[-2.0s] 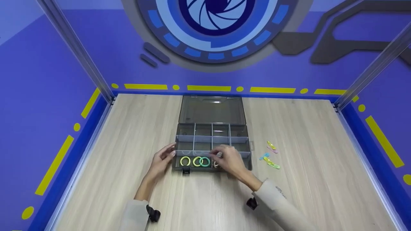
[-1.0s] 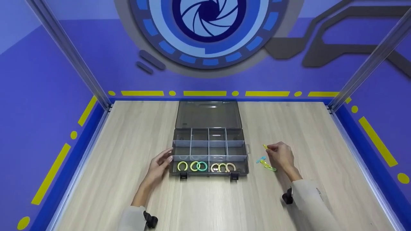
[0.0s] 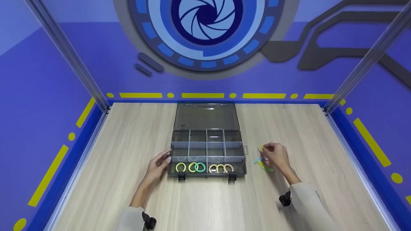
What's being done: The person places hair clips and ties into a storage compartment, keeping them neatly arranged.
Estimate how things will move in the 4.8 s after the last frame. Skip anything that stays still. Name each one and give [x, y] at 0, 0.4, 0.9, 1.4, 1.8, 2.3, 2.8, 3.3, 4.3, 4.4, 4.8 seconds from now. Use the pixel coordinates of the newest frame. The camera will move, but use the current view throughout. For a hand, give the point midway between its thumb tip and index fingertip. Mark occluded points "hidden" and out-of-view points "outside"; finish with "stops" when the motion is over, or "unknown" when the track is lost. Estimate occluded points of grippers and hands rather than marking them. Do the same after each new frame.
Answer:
yellow hair clip: [262, 148] [244, 146] [234, 148] [233, 156] stops
pink hair clip: [267, 155] [267, 155] [267, 155] [267, 155] [267, 155] [267, 155] [267, 156] [266, 154] [232, 149] [233, 151] [233, 152]
right hand: [265, 150] [248, 151] [238, 153] [238, 153] [259, 151] [272, 163] [268, 161] [269, 159] [237, 153] stops

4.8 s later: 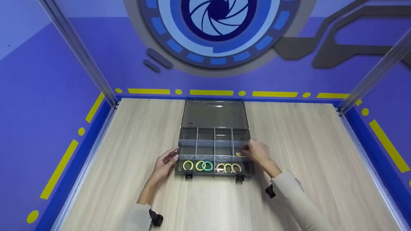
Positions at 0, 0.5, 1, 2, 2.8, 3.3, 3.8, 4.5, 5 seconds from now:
yellow hair clip: [271, 165] [271, 165] [270, 164] [269, 163] [238, 153] stops
light green hair clip: [277, 171] [277, 171] [277, 171] [277, 171] hidden hidden [272, 172] [271, 169] [267, 160]
right hand: [245, 153] [273, 149] [273, 167] [272, 165] [241, 155] [251, 150] [275, 176] [274, 173] [270, 162]

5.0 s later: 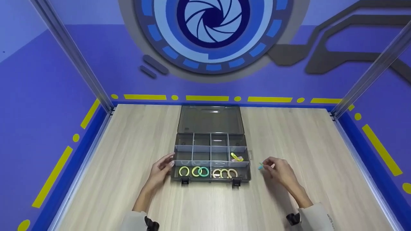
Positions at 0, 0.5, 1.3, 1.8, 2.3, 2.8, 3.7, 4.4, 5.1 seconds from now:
light green hair clip: [263, 165] [250, 157] [225, 155] [217, 158] stops
blue hair clip: [261, 167] [261, 167] [261, 167] [261, 167] [261, 167] [261, 167] [261, 163] [248, 145] [220, 155]
right hand: [266, 167] [253, 160] [228, 155] [221, 158] [244, 151] [268, 163] [267, 166] [253, 149] [225, 156]

